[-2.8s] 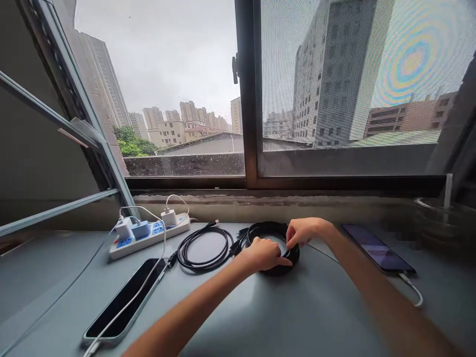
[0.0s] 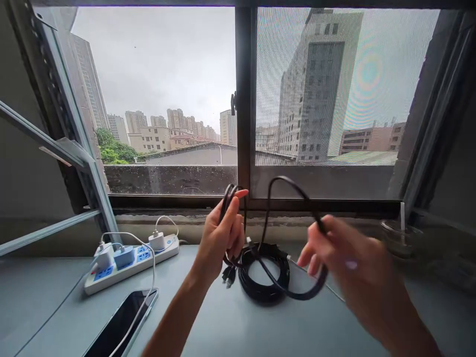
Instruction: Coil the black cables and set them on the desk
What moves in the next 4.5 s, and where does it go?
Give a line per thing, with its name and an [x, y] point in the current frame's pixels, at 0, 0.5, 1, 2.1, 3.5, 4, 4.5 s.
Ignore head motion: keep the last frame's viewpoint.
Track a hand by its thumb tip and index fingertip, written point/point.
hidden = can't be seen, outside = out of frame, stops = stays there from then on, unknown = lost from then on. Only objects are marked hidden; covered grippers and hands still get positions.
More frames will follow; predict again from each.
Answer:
black HDMI cable: [268, 238] [269, 248] hidden outside hidden hidden outside
left hand: [241, 196]/[248, 193] [175, 177]/[196, 180] outside outside unknown

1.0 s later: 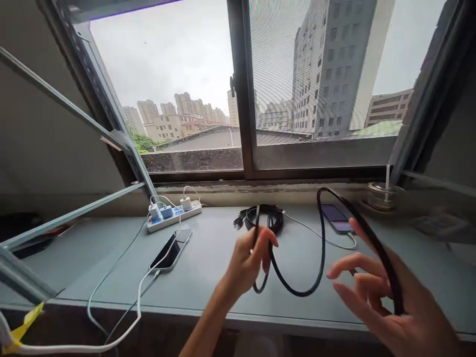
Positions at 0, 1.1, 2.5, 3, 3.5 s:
black HDMI cable: [312, 258] [210, 261] hidden hidden [270, 256]
left hand: [268, 232]/[275, 250] [200, 267]/[214, 278] unknown

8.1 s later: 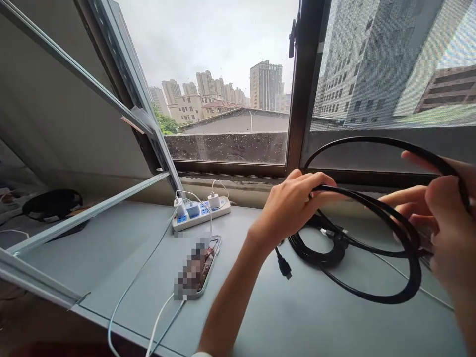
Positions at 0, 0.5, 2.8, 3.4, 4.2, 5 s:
black HDMI cable: [368, 218] [351, 215] [404, 209] [390, 202] [353, 203] [324, 184]
left hand: [340, 193]/[335, 195] [330, 179]/[318, 186] [352, 208]/[349, 239] [337, 203]/[352, 234] [350, 200]/[362, 229] [316, 175]/[306, 176]
right hand: [421, 178]/[401, 157] [376, 185]/[361, 172] unknown

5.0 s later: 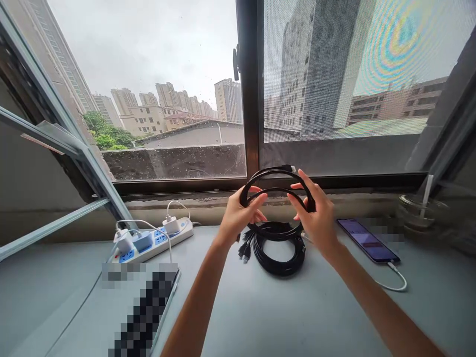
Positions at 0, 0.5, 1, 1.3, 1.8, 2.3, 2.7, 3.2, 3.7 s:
black HDMI cable: [277, 201] [281, 213] [288, 213] [275, 212] [283, 221] [287, 226] [293, 234] [283, 240] [281, 240]
left hand: [268, 194]/[262, 195] [258, 183]/[256, 215] [272, 186]/[279, 188] [277, 190]/[271, 193] [276, 193]/[269, 200] [273, 187]/[261, 212] [275, 226]/[274, 223] [266, 233]/[267, 225] [264, 232]/[262, 221]
right hand: [291, 196]/[298, 171] [296, 196]/[285, 186] [298, 191]/[306, 168] [289, 194]/[295, 181] [294, 199]/[301, 213] [291, 212]/[295, 182] [292, 210]/[290, 205] [294, 231]/[286, 222] [289, 227]/[282, 220]

